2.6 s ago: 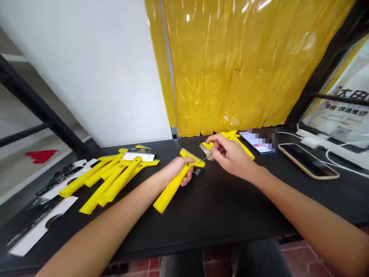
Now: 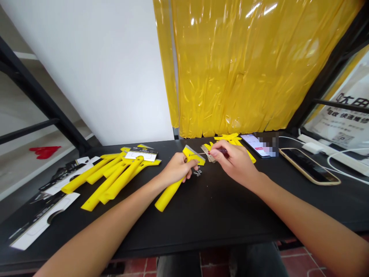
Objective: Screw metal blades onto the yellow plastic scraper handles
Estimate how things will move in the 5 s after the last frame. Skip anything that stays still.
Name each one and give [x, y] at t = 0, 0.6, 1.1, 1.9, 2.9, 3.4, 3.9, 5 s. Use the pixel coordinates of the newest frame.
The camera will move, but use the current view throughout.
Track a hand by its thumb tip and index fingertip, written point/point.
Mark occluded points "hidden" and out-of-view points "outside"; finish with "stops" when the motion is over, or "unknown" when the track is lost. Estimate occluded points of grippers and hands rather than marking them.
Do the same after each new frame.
yellow plastic scraper: [176, 182] [179, 185] [173, 178] [172, 175] [172, 176] [173, 176] [173, 176] [181, 184]
metal scraper blade: [195, 152] [196, 154] [188, 145] [188, 148] [189, 150] [189, 150] [190, 151] [197, 154]
yellow plastic clamp plate: [194, 156] [195, 158] [188, 150] [187, 152] [188, 154] [188, 155] [189, 156] [196, 158]
left hand: [199, 161]/[198, 170] [200, 163]/[200, 173] [194, 154]/[193, 163] [191, 157]/[188, 165] [191, 158]/[188, 166] [191, 159]/[189, 166] [192, 160]/[191, 167] [202, 156]/[197, 157]
right hand: [211, 151]/[213, 154] [211, 152]/[218, 157] [212, 151]/[207, 148] [210, 153]/[203, 147] [212, 148]/[205, 145] [209, 153]/[204, 144] [208, 158]/[200, 144] [214, 152]/[208, 143]

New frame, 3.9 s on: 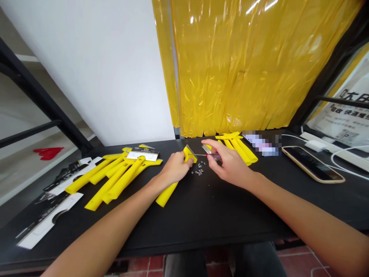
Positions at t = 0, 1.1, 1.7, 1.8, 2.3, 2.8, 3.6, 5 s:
yellow plastic scraper: [175, 175] [182, 183] [185, 185] [185, 185] [185, 185] [185, 185] [175, 169] [175, 169]
small screwdriver: [210, 155] [212, 154] [214, 155] [215, 155] [214, 155] [215, 155] [219, 150] [216, 147]
metal scraper blade: [191, 150] [198, 153] [207, 164] [208, 165] [210, 167] [210, 166] [193, 144] [207, 150]
yellow plastic clamp plate: [190, 155] [198, 157] [203, 164] [203, 164] [203, 165] [202, 165] [189, 147] [191, 147]
left hand: [193, 159]/[192, 166] [203, 155]/[198, 156] [205, 164]/[206, 166] [205, 164]/[207, 167] [204, 165]/[207, 168] [204, 165]/[206, 167] [193, 149]/[190, 148] [196, 153]/[195, 153]
right hand: [209, 156]/[201, 143] [215, 151]/[209, 142] [212, 152]/[207, 143] [212, 151]/[207, 144] [212, 153]/[208, 145] [211, 153]/[208, 148] [215, 152]/[210, 149] [214, 145]/[207, 141]

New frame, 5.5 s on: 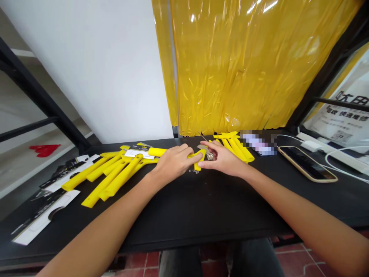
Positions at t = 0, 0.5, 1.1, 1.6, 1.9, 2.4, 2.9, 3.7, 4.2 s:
yellow plastic scraper: [178, 156] [175, 155] [177, 155] [177, 156] [176, 157] [175, 157] [174, 157] [172, 156] [168, 160]
small screwdriver: [209, 144] [207, 146] [207, 147] [207, 149] [207, 149] [209, 147] [234, 133] [212, 131] [207, 131]
yellow plastic clamp plate: [199, 158] [198, 158] [200, 160] [200, 160] [199, 160] [202, 156] [227, 142] hidden hidden
left hand: [192, 158]/[200, 157] [193, 159]/[198, 156] [195, 160]/[199, 159] [193, 160]/[195, 159] [193, 160]/[194, 160] [190, 158]/[193, 158] [189, 159]/[193, 158] [187, 158]/[195, 152] [187, 145]/[184, 154]
right hand: [198, 164]/[199, 142] [198, 174]/[199, 147] [198, 176]/[199, 146] [197, 173]/[199, 151] [199, 175]/[199, 150] [201, 167]/[200, 149] [227, 154]/[225, 131] [213, 137]/[204, 133] [213, 138]/[210, 129]

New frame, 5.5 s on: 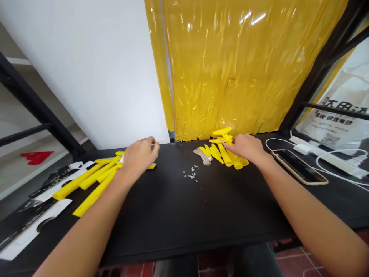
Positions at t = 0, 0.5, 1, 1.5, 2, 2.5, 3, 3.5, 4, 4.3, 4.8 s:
small screwdriver: [231, 142] [232, 143] [231, 143] [219, 145] [202, 148] [207, 143] [203, 148] [206, 144] [207, 142] [211, 138] [203, 151]
yellow plastic scraper: [110, 181] [120, 182] [122, 179] [127, 167] [163, 176] [166, 177] [166, 184] [166, 182] [173, 179] [175, 174] [171, 183]
black and white cardboard sleeve: hidden [142, 159] [143, 159] [150, 147] [183, 148] [185, 151] [190, 160] [191, 163] [194, 164] [194, 156] [195, 166]
left hand: [163, 143]/[161, 145] [143, 164]/[134, 162] [137, 167]/[137, 159] [149, 154]/[146, 147] [182, 155]/[182, 158] [187, 151]/[186, 157] [189, 151]/[191, 169] [188, 152]/[193, 158] [191, 155]/[191, 165] [189, 153]/[189, 166] [192, 154]/[195, 162]
right hand: [224, 145]/[231, 147] [225, 147]/[233, 148] [224, 149]/[230, 149] [222, 146]/[229, 142] [195, 151]/[196, 154] [197, 145]/[197, 152] [194, 153]/[199, 159] [198, 153]/[198, 150] [197, 153]/[205, 156] [200, 146]/[206, 151] [193, 160]/[200, 164]

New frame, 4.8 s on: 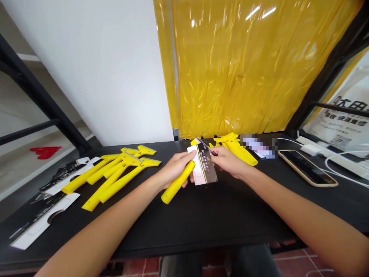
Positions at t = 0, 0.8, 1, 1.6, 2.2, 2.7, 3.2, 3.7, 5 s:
small screwdriver: [209, 149] [216, 141] [215, 142] [235, 129] [231, 131] [222, 136] [226, 128] [217, 129] [204, 145]
yellow plastic scraper: [182, 178] [187, 171] [185, 171] [204, 136] [200, 146] [196, 166] [176, 166] [163, 154] [169, 169]
black and white cardboard sleeve: [202, 164] [203, 151] [201, 151] [174, 135] [121, 155] [75, 173] stops
left hand: [198, 151]/[201, 160] [191, 147]/[192, 141] [195, 152]/[198, 150] [165, 142]/[166, 139] unknown
right hand: [199, 158]/[206, 162] [212, 158]/[211, 156] [209, 158]/[212, 157] [222, 132]/[232, 139] [218, 135]/[226, 142] [211, 144]/[218, 150] [226, 126]/[223, 138] [224, 128]/[223, 132] [210, 144]/[210, 151]

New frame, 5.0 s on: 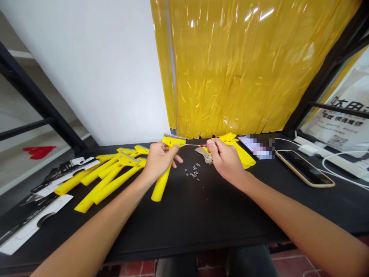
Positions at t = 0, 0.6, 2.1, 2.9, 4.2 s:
small screwdriver: [201, 145] [203, 151] [208, 155] [208, 153] [211, 154]
yellow plastic scraper: [165, 169] [165, 175] [172, 178] [172, 178] [173, 181]
left hand: [183, 147]/[181, 151] [186, 157]/[184, 160] [191, 159]/[189, 163] stops
right hand: [207, 144]/[208, 151] [204, 149]/[206, 152] [205, 153]/[200, 142] [203, 152]/[198, 144] [207, 152]/[197, 146]

